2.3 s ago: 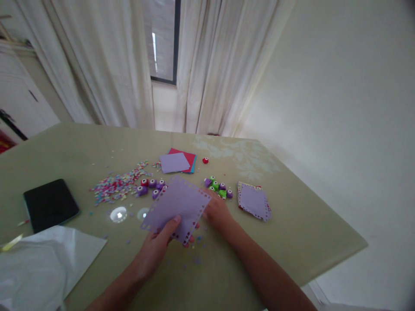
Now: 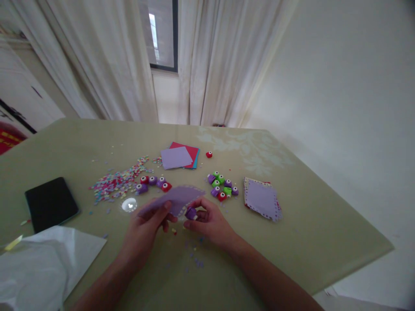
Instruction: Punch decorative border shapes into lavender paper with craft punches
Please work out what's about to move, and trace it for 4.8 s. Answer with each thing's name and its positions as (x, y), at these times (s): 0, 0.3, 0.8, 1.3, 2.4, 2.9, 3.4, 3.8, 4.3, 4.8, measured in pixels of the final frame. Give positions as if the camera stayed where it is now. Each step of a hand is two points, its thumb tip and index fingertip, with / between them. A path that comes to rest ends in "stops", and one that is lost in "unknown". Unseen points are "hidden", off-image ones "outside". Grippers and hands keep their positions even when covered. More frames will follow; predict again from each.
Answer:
lavender paper sheet with punched border: (175, 200) (179, 193) (192, 209) (171, 193) (172, 193) (173, 195) (169, 191) (184, 193) (174, 186) (177, 189)
purple craft punch: (191, 213) (187, 220) (190, 217) (192, 215) (196, 207) (197, 207) (214, 193) (212, 195) (194, 212) (195, 212)
left hand: (174, 202)/(170, 212) (175, 202)/(171, 218) (185, 212)/(178, 218) (181, 207)/(178, 206) (181, 208)/(179, 212) (184, 210)/(182, 214) (179, 206)/(176, 211) (183, 207)/(177, 208) (175, 201)/(171, 205) (178, 204)/(173, 206)
right hand: (183, 227)/(190, 211) (178, 232)/(184, 218) (177, 236)/(179, 228) (179, 228)/(182, 217) (192, 212)/(194, 213) (193, 207)/(195, 214) (217, 189)/(206, 193) (206, 195)/(201, 193) (181, 221)/(183, 214) (186, 216)/(187, 214)

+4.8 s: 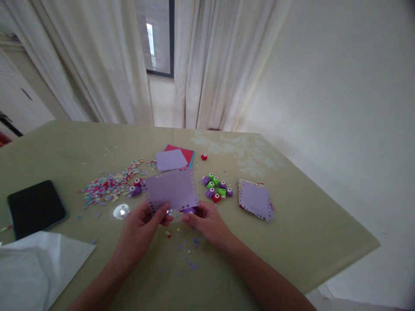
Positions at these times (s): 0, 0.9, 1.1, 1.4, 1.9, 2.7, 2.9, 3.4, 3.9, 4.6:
lavender paper sheet with punched border: (171, 190) (171, 191) (172, 192) (172, 191) (172, 191) (171, 193) (171, 194) (173, 194) (177, 196) (162, 195)
purple craft punch: (189, 212) (191, 212) (192, 212) (190, 214) (190, 215) (195, 203) (196, 204) (196, 205) (205, 198) (191, 216)
left hand: (172, 204)/(167, 207) (172, 205)/(167, 208) (173, 207)/(168, 209) (172, 206)/(168, 209) (173, 206)/(168, 209) (173, 208)/(169, 213) (173, 209)/(169, 213) (177, 207)/(171, 212) (176, 209)/(171, 214) (172, 203)/(171, 217)
right hand: (180, 216)/(181, 215) (180, 221)/(182, 214) (181, 219)/(182, 212) (177, 226)/(184, 219) (176, 229)/(180, 218) (191, 204)/(190, 209) (192, 204)/(191, 209) (191, 203)/(191, 213) (206, 194)/(197, 197) (179, 227)/(178, 212)

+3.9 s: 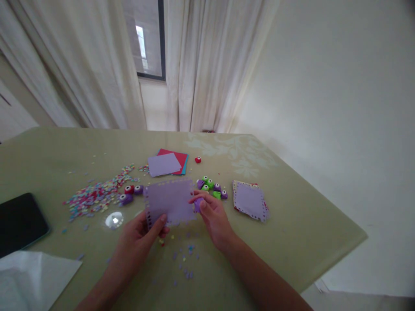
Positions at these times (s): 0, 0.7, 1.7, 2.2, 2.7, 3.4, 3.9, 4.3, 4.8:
lavender paper sheet with punched border: (170, 203) (154, 203) (162, 206) (163, 208) (164, 207) (164, 207) (159, 208) (153, 209) (152, 201)
purple craft punch: (198, 204) (183, 225) (189, 210) (191, 208) (192, 209) (206, 202) (202, 203) (189, 220) (189, 214)
left hand: (169, 216)/(164, 223) (165, 211)/(164, 226) (166, 216)/(163, 227) (168, 219)/(166, 229) (169, 219)/(166, 230) (169, 218)/(162, 234) unknown
right hand: (199, 199)/(191, 203) (171, 236)/(171, 220) (189, 209)/(191, 217) (191, 206)/(189, 216) (193, 204)/(191, 215) (212, 199)/(196, 200) (201, 202)/(191, 201) (182, 229)/(176, 211) (179, 218)/(176, 215)

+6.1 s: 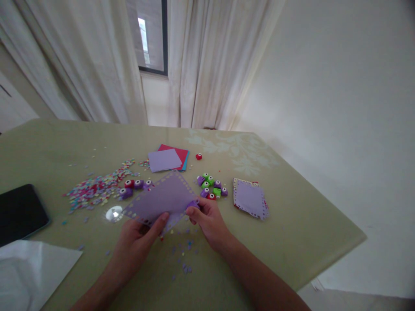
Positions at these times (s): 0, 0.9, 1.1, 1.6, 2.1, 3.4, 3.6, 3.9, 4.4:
lavender paper sheet with punched border: (162, 201) (180, 208) (195, 223) (204, 259) (155, 195) (172, 203) (172, 204) (174, 201) (174, 197)
purple craft punch: (193, 206) (217, 189) (217, 189) (211, 189) stops
red craft punch: hidden (152, 191) (152, 191) (151, 192) (194, 201) (192, 201) (192, 203) (194, 206) (196, 202)
left hand: (170, 215)/(169, 224) (175, 218)/(172, 235) (186, 229)/(191, 233) (196, 260)/(202, 253) (164, 208)/(162, 221) (166, 213)/(158, 192) (172, 218)/(170, 199) (167, 215)/(165, 197) (164, 211)/(162, 199)
right hand: (185, 208)/(191, 216) (211, 188)/(211, 183) (210, 186)/(210, 180) (153, 199)/(148, 189) (182, 205)/(184, 196) (183, 213)/(188, 203) (184, 217)/(189, 206) (191, 218)/(190, 207) (191, 214)/(191, 204)

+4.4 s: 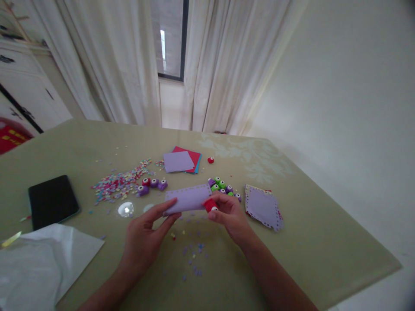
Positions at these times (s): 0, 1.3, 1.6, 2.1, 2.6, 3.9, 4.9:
lavender paper sheet with punched border: (188, 199) (184, 221) (186, 220) (185, 225) (185, 230) (177, 224) (184, 227)
red craft punch: (211, 206) (194, 216) (195, 214) (191, 231) (189, 239) (201, 232) (204, 219)
left hand: (178, 212)/(175, 199) (181, 210)/(179, 216) (183, 212)/(182, 213) (186, 216)/(184, 210) (187, 215)/(186, 216) (172, 200)/(170, 203) (188, 220)/(187, 227)
right hand: (205, 217)/(204, 207) (184, 228)/(187, 215) (185, 224)/(188, 212) (175, 247)/(184, 226) (171, 254)/(183, 228) (188, 247)/(195, 230) (192, 232)/(197, 223)

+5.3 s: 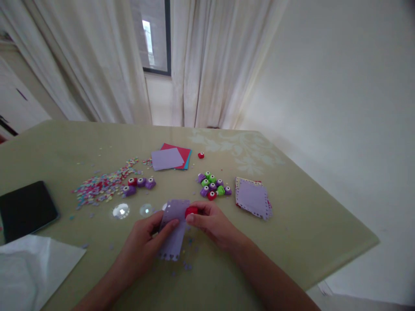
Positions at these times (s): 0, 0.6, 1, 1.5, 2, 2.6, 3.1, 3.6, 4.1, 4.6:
lavender paper sheet with punched border: (173, 229) (176, 234) (177, 236) (177, 236) (173, 227) (181, 239) (166, 223) (162, 218) (168, 224) (171, 228)
red craft punch: (191, 212) (191, 212) (192, 212) (193, 213) (207, 190) (209, 202) stops
purple craft punch: (150, 183) (150, 183) (150, 183) (150, 183) (150, 183) (150, 183) (170, 192) (196, 203) (187, 209) (188, 211)
left hand: (180, 222)/(177, 230) (182, 225)/(181, 231) (183, 225)/(183, 231) (183, 226)/(184, 230) (178, 218)/(176, 227) (179, 228)/(183, 236) (166, 215)/(171, 220) (166, 209)/(166, 212) (171, 215)/(171, 220) (175, 218)/(176, 221)
right hand: (183, 221)/(186, 217) (182, 224)/(185, 216) (181, 221)/(187, 220) (180, 221)/(189, 223) (199, 197)/(203, 185) (158, 192)/(160, 184) (164, 203)/(167, 191) (191, 201)/(185, 198) (184, 208)/(181, 198) (182, 219)/(184, 209)

